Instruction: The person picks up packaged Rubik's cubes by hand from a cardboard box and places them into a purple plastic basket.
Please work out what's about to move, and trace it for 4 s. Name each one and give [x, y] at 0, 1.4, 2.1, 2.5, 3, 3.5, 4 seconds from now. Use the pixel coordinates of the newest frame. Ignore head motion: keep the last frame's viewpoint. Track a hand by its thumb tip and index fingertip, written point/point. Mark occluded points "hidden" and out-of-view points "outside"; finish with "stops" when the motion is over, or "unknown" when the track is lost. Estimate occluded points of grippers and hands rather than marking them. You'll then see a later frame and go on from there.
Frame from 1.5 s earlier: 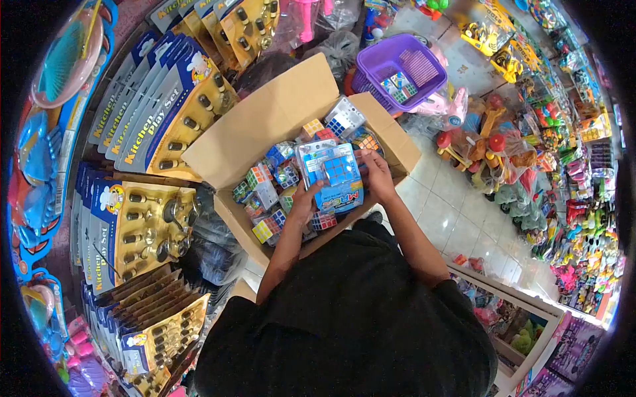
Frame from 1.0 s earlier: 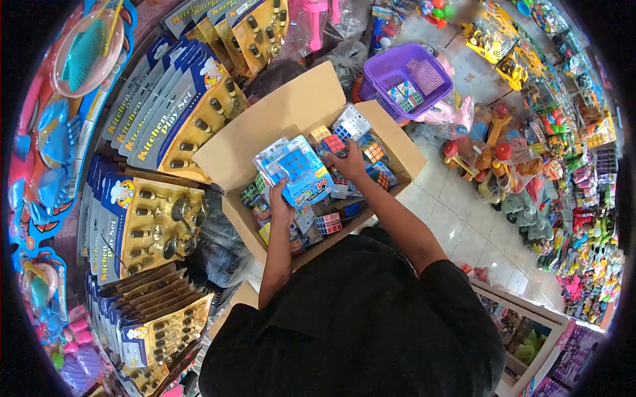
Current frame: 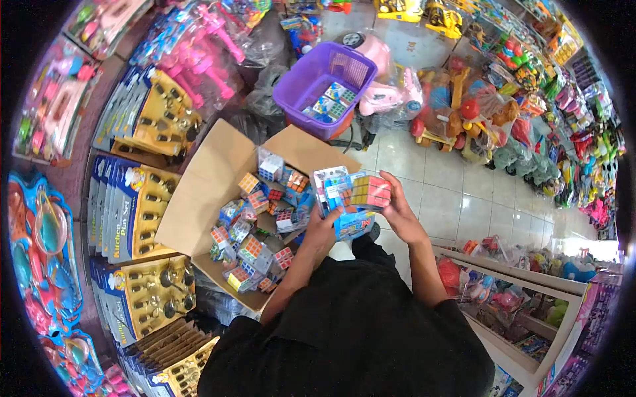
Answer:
blue and white carded cube packs: [341, 203] [398, 92] [343, 79] [330, 80] [320, 93] [312, 97] [308, 100]
packaged red and yellow cube: [368, 192] [421, 80] [359, 47] [349, 45] [333, 57] [323, 71] [312, 84]
left hand: [341, 209]/[337, 198] [395, 83]/[387, 86] [330, 74]/[333, 78] [306, 86]/[302, 99] [297, 110]/[296, 121] [309, 109]/[296, 108] [309, 107]/[301, 103]
right hand: [383, 205]/[382, 174] [437, 85]/[424, 82] [369, 42]/[356, 48] [359, 41]/[348, 50] [335, 54]/[332, 61] [323, 64]/[328, 75] [312, 92]/[311, 84]

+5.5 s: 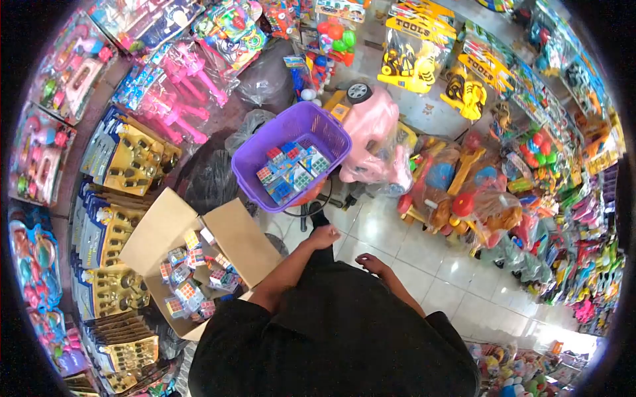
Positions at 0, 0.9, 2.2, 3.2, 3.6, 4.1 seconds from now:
left hand: [339, 236]/[336, 234] [295, 306]/[292, 304] [175, 312]/[176, 309] [176, 306]/[163, 297] [176, 299]/[173, 293] [168, 299]/[170, 292]
right hand: [355, 260]/[357, 260] [339, 297]/[340, 293] [185, 298]/[186, 292] [183, 289]/[186, 287] [184, 294]/[187, 284] [196, 260]/[209, 254]

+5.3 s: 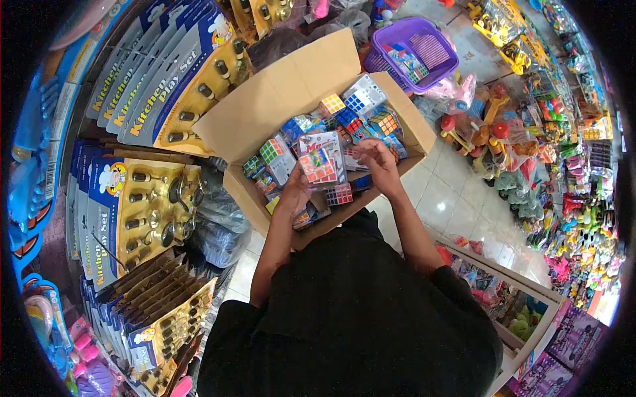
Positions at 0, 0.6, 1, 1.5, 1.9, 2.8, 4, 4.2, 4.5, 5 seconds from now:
white Magic cube blister pack: [321, 156] [302, 156] [320, 148] [410, 140] [465, 132] [458, 68] [412, 49] [403, 54] [413, 55] [408, 57]
small plastic-wrapped cube: [318, 164] [300, 168] [318, 165] hidden hidden [465, 75] [407, 43] stops
white cube pack with blue-yellow card: [340, 194] [336, 189] [391, 165] [437, 170] [473, 165] [474, 94] [424, 54] [417, 60] [418, 61] [421, 52]
left hand: [303, 177]/[311, 155] [287, 184]/[288, 157] [312, 181]/[301, 149] [416, 165]/[398, 143] [467, 149]/[456, 132] [463, 76]/[453, 69] [419, 48]/[406, 47] [409, 56]/[398, 59] [413, 56]/[405, 59] [414, 63]/[400, 63]
right hand: [362, 159]/[360, 143] [344, 202]/[341, 177] [415, 149]/[398, 139] [467, 150]/[453, 141] [498, 152]/[487, 144] [488, 79]/[477, 78] [432, 38]/[423, 40] [425, 43]/[417, 48] [421, 48]/[419, 48] [428, 51]/[426, 47]

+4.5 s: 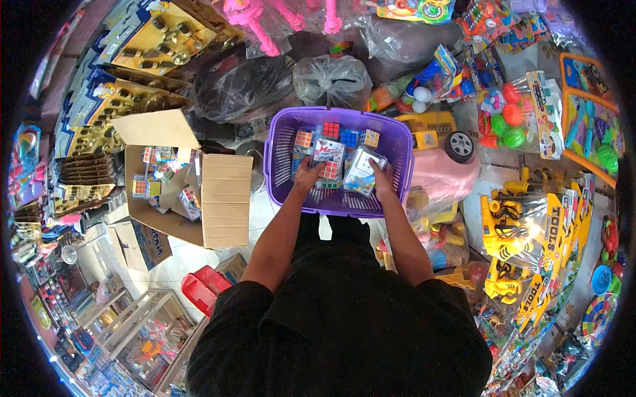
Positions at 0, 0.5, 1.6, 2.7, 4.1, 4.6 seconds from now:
white Magic cube blister pack: [329, 162] [343, 156] stops
blue Magic pack with green-faced cube: hidden hidden [219, 185] [225, 179] [197, 197] [196, 186]
left hand: [325, 162]/[320, 158] [329, 170]/[317, 158] [260, 255]/[261, 254] [187, 216]/[184, 204] [146, 221]/[156, 209] [153, 215]/[152, 204]
right hand: [371, 161]/[377, 159] [360, 172]/[368, 165] [298, 240]/[303, 235] [186, 205]/[184, 196] [163, 223]/[159, 221] [193, 178]/[187, 163]

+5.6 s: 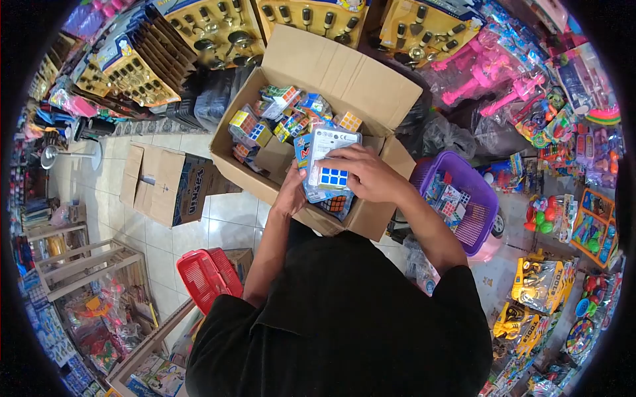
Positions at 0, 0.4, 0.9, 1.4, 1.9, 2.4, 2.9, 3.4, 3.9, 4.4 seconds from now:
blue Magic pack with green-faced cube: [308, 169] [290, 171] [253, 152] [249, 136] [297, 154] [360, 193] [406, 256] [436, 247] [448, 203] [419, 191]
clear blister pack with blue-faced cube: [333, 161] [293, 152] [256, 140] [252, 134] [306, 152] [372, 217] [426, 289] [454, 272] [470, 220] [456, 209]
white Magic pack with red-faced cube: hidden hidden [312, 167] [309, 160] [300, 167] [391, 249] [438, 308] [466, 290] [481, 234] [466, 217]
left hand: [305, 169]/[310, 153] [269, 169]/[276, 147] [231, 155]/[243, 136] [225, 145]/[237, 127] [279, 161]/[294, 141] [354, 226]/[365, 190] [410, 290]/[420, 263] [444, 276]/[453, 248] [463, 211]/[458, 201] [431, 199]/[423, 187]
right hand: [354, 178]/[324, 165] [355, 146]/[353, 136] [303, 173]/[315, 161] [300, 164]/[314, 152] [287, 209]/[282, 170] [366, 275]/[395, 258] [428, 324]/[446, 313] [458, 304]/[475, 286] [482, 244]/[486, 230] [469, 216]/[468, 209]

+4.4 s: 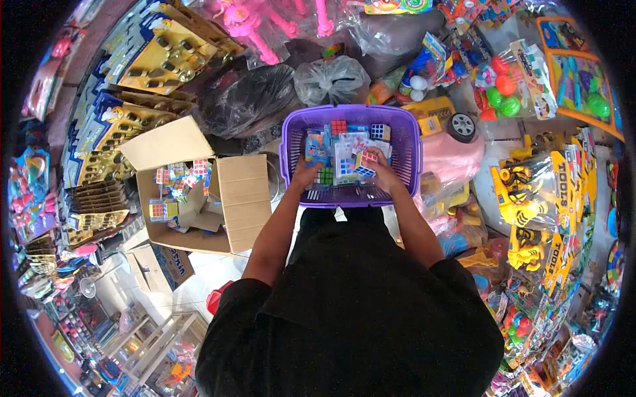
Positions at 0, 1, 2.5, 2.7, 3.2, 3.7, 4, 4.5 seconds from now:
blue Magic pack with green-faced cube: [319, 159] [323, 162] [314, 171] stops
blue Magic pack with black-edged cube: [229, 225] [229, 225] [229, 225] [229, 225] [229, 225] [229, 225] [232, 225] [213, 231]
left hand: [322, 165]/[312, 156] [343, 189]/[345, 165] [316, 284]/[315, 280] [308, 290]/[310, 287] [288, 284]/[289, 282] [194, 249]/[194, 243] [226, 231]/[218, 219] [204, 237]/[198, 219]
right hand: [364, 162]/[367, 150] [374, 179]/[383, 158] [328, 260]/[333, 252] [319, 263]/[323, 255] [279, 272]/[281, 268] [191, 243]/[194, 238] [204, 224]/[205, 216] [194, 226]/[196, 217]

